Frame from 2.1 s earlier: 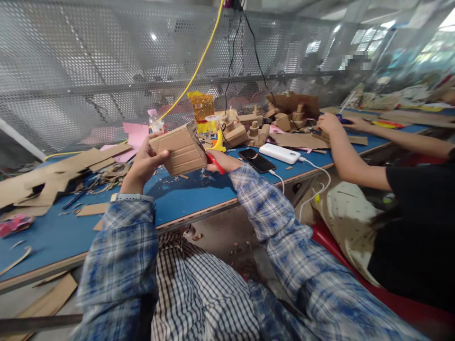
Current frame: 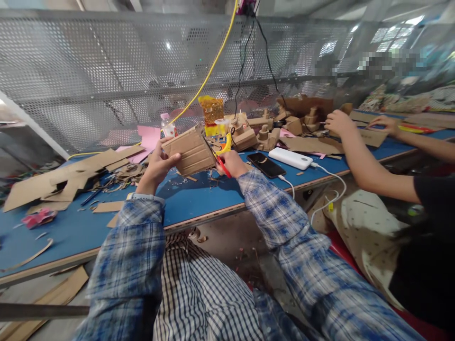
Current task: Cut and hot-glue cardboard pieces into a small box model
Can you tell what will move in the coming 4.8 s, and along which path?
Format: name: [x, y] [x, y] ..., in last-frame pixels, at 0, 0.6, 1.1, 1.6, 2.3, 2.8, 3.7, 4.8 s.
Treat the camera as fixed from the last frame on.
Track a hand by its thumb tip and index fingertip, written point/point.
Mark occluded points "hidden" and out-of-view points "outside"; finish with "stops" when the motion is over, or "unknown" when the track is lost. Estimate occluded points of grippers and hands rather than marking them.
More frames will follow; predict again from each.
left hand: [180, 157]/[173, 139] [180, 158]/[172, 141] [180, 158]/[172, 141] [174, 156]/[161, 133] [181, 162]/[170, 134] [185, 160]/[169, 135] [187, 160]/[176, 140] [187, 162]/[178, 144]
right hand: [216, 165]/[219, 167] [213, 166]/[219, 168] [216, 165]/[220, 169] [206, 170]/[217, 170] [205, 157]/[217, 167] [203, 160]/[217, 169] [207, 165]/[218, 165] [206, 169]/[216, 164]

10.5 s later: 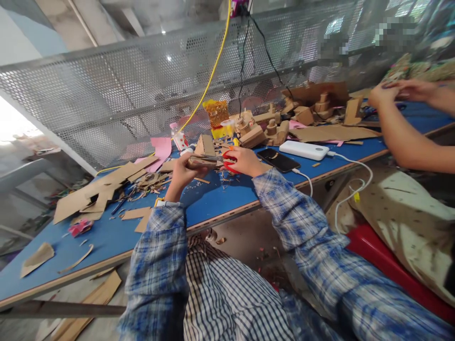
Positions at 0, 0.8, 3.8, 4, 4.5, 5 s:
small cardboard box model: [203, 152] [208, 158] [191, 155] [185, 146] [185, 150] [182, 148]
red-handled scissors: [225, 162] [232, 167] [212, 154] [207, 159] [209, 165] [212, 165]
left hand: [205, 170]/[200, 162] [209, 174]/[203, 167] [197, 157]/[180, 146] [195, 158]/[178, 138] [194, 162]/[181, 136] [191, 162]/[177, 134]
right hand: [222, 164]/[224, 158] [226, 173]/[237, 167] [198, 151]/[207, 158] [199, 159]/[208, 165] [196, 164]/[209, 168] [201, 166]/[214, 165]

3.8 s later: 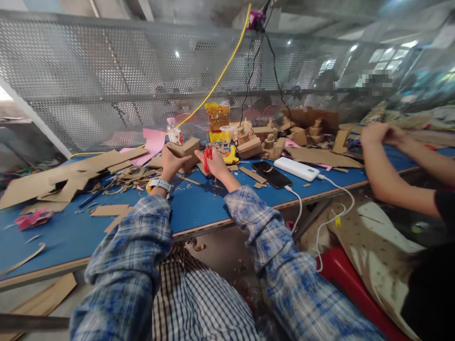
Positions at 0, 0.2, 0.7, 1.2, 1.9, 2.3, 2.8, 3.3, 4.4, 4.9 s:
small cardboard box model: [185, 152] [180, 142] [180, 146] [177, 144] [179, 145] [179, 145] [183, 148] stops
red-handled scissors: [208, 155] [202, 160] [203, 167] [206, 167] [205, 168] [205, 169] [205, 170] [207, 169] stops
left hand: [191, 156]/[174, 141] [189, 156]/[174, 132] [187, 160]/[178, 130] [184, 159]/[175, 128] [184, 160]/[177, 127] [186, 160]/[177, 129] [189, 162]/[182, 132] stops
right hand: [194, 150]/[201, 158] [193, 158]/[202, 166] [190, 163]/[202, 169] [195, 166]/[208, 167] [192, 165]/[208, 167] [194, 165]/[207, 170] [191, 169]/[207, 171] [201, 167]/[208, 169] [206, 164]/[208, 166] [205, 163]/[209, 165]

